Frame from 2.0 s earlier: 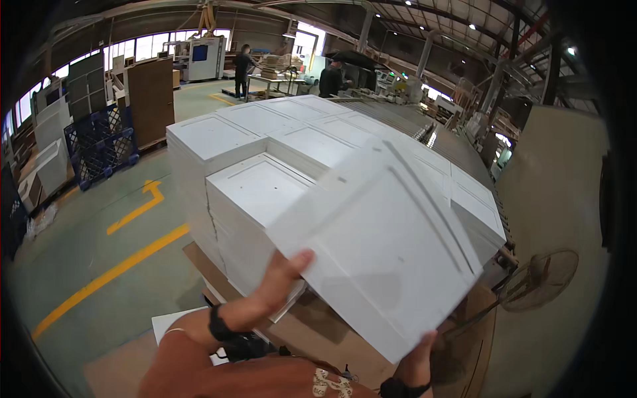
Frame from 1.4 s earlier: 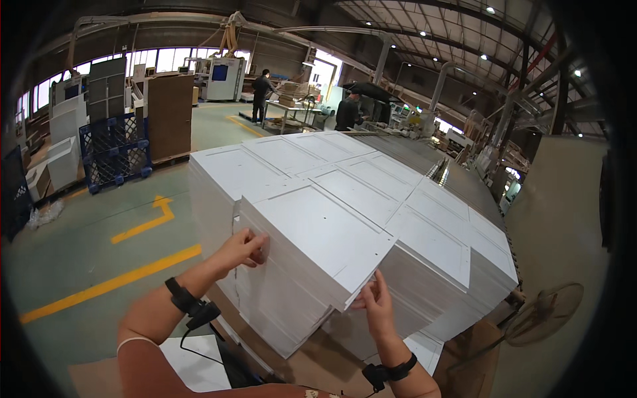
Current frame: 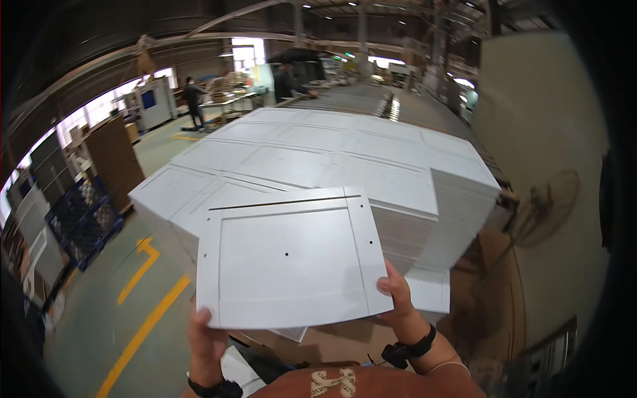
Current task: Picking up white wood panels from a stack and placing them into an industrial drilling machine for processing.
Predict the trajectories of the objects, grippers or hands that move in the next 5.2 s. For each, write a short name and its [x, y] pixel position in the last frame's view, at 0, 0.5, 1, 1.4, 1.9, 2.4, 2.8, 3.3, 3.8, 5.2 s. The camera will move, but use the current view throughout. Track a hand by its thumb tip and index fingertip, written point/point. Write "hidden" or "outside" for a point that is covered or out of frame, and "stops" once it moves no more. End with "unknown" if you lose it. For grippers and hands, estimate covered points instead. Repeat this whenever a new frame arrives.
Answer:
white wood panel: [289, 259] [444, 308] [437, 308] [417, 289] stops
left hand: [209, 310]/[211, 283] [393, 345]/[400, 335] [402, 324]/[402, 327] [389, 305]/[386, 311] [384, 294]/[391, 298] [393, 288]/[386, 295] [393, 288]/[386, 298] [398, 297]/[392, 305] [398, 301]/[396, 310] [392, 293]/[388, 303]
right hand: [383, 277]/[361, 249] [475, 335]/[465, 327] [468, 326]/[458, 325] [440, 306]/[438, 306] [456, 355]/[452, 355] unknown

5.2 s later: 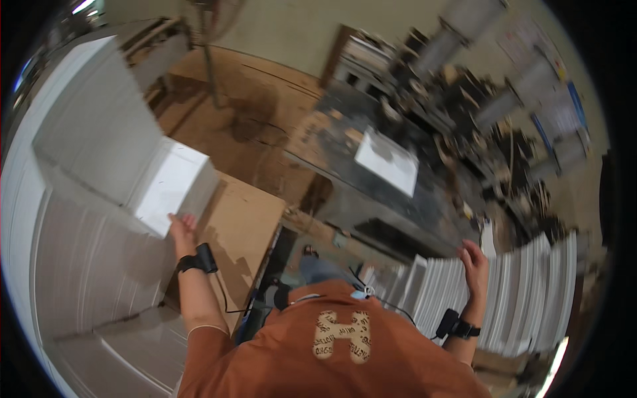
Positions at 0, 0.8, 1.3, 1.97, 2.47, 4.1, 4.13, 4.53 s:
white wood panel: [387, 162] [387, 162] [387, 162] [387, 169] [355, 207] [231, 139] stops
white wood panel: hidden [568, 264] [570, 263] [575, 235] [400, 178] [401, 163] stops
white wood panel: hidden hidden hidden hidden hidden [566, 273] [565, 273] [558, 233]
left hand: [168, 213]/[180, 217] [168, 212]/[179, 216] [265, 202]/[272, 204] [388, 202]/[387, 181] [339, 231]/[350, 221] [181, 194]/[166, 180] [181, 188]/[167, 175] [332, 191]/[333, 177]
right hand: [462, 247]/[462, 241] [569, 286]/[579, 280] [563, 307]/[573, 303] [578, 282]/[584, 270] [422, 204]/[419, 191] [561, 323]/[560, 322] [557, 325]/[558, 325] [560, 295]/[568, 272]

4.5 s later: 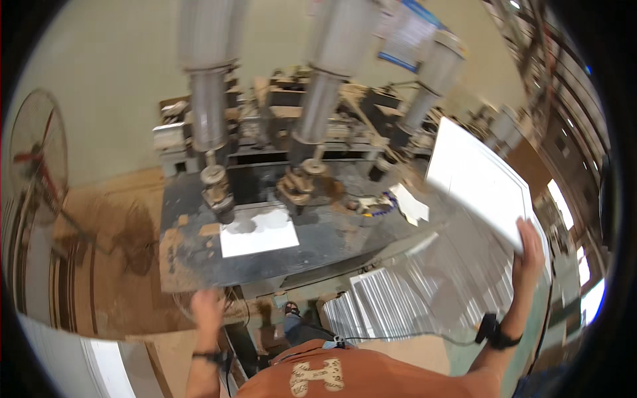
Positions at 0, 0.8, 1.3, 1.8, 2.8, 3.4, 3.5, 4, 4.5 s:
white wood panel: [258, 231] [233, 307] [111, 378] [113, 378] [112, 375] hidden hidden hidden hidden
white wood panel: [480, 184] [264, 238] [256, 229] [258, 230] [261, 288] [115, 364] [111, 373] [111, 378] [111, 378]
white wood panel: hidden hidden hidden hidden [269, 239] [255, 228] stops
white wood panel: hidden hidden hidden hidden hidden hidden hidden [512, 204] [393, 213]
left hand: [221, 303]/[212, 292] [230, 342]/[235, 327] [134, 395]/[120, 385] [137, 380]/[113, 373] [260, 312]/[261, 302] [135, 386]/[122, 376] [128, 387]/[114, 380] [140, 364]/[119, 359] [271, 263]/[257, 243]
right hand: [523, 247]/[519, 222] [294, 257]/[291, 242] [284, 237]/[275, 224] [544, 224]/[544, 212] [311, 251]/[298, 241] [281, 248]/[275, 234] [278, 247]/[269, 233] [528, 232]/[542, 213] [454, 237]/[449, 229]

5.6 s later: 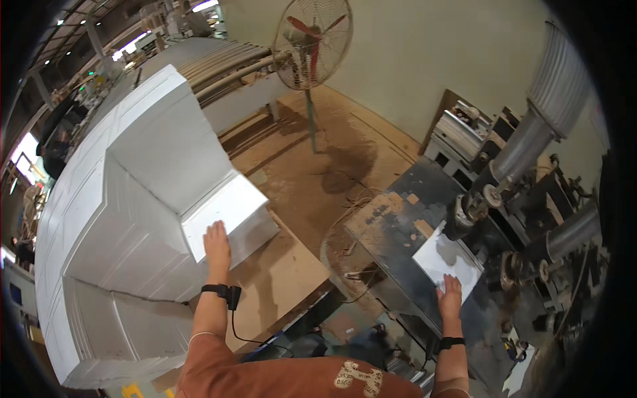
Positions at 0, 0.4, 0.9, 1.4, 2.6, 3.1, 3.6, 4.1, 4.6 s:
white wood panel: [448, 263] [454, 266] [456, 266] [419, 285] [224, 207] [218, 215] stops
white wood panel: hidden hidden hidden [475, 322] [450, 267] stops
grey stool: hidden hidden hidden hidden hidden hidden hidden outside [283, 395]
left hand: [228, 239]/[220, 223] [230, 240]/[213, 215] [430, 295]/[440, 278] [392, 310]/[404, 307] [223, 232]/[210, 208] [288, 377]/[286, 372] [381, 314]/[389, 306] [415, 304]/[437, 311] [421, 285]/[436, 298]

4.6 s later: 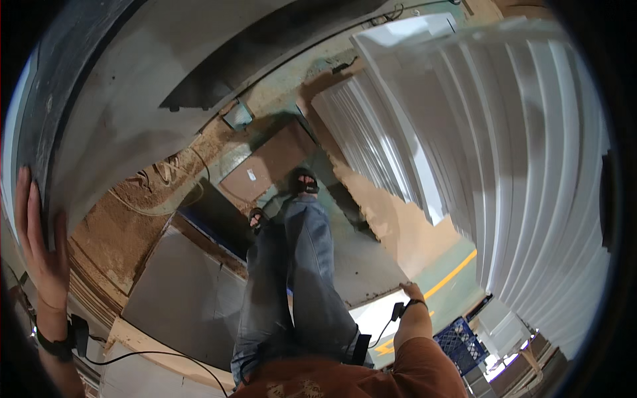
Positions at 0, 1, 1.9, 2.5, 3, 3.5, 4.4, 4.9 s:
grey stool: [356, 267] [356, 261] [347, 255] [338, 232] [280, 261] hidden hidden hidden
left hand: [44, 213]/[37, 179] [73, 234]/[58, 196] [280, 277]/[279, 271] [305, 283]/[300, 285] [266, 283]/[250, 269] [279, 309]/[274, 307] [205, 353]/[179, 328] [42, 125]/[32, 125]
right hand: [395, 284]/[405, 283] [383, 278]/[398, 272] [388, 275]/[392, 265] [376, 221]/[369, 212] [368, 232]/[359, 199] [366, 233]/[374, 223] unknown

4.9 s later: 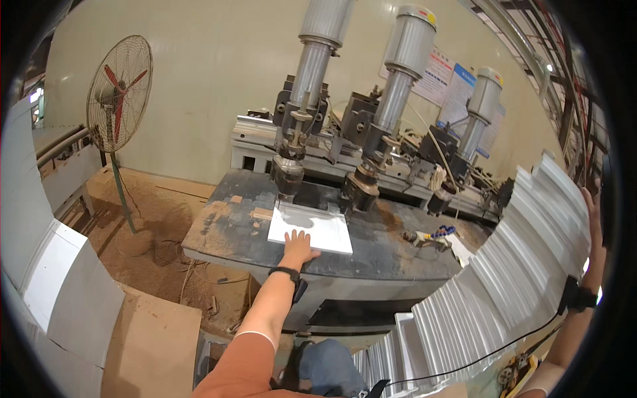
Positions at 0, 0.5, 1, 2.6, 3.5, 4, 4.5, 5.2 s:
white wood panel: [311, 228] [310, 252] [268, 340] outside outside stops
white wood panel: hidden [537, 153] [326, 248] [309, 233] stops
left hand: [319, 253]/[307, 240] [314, 280]/[310, 266] [254, 371]/[260, 355] outside unknown
right hand: [586, 193]/[596, 181] [564, 195]/[567, 183] [336, 261]/[334, 250] [381, 220]/[369, 203] unknown

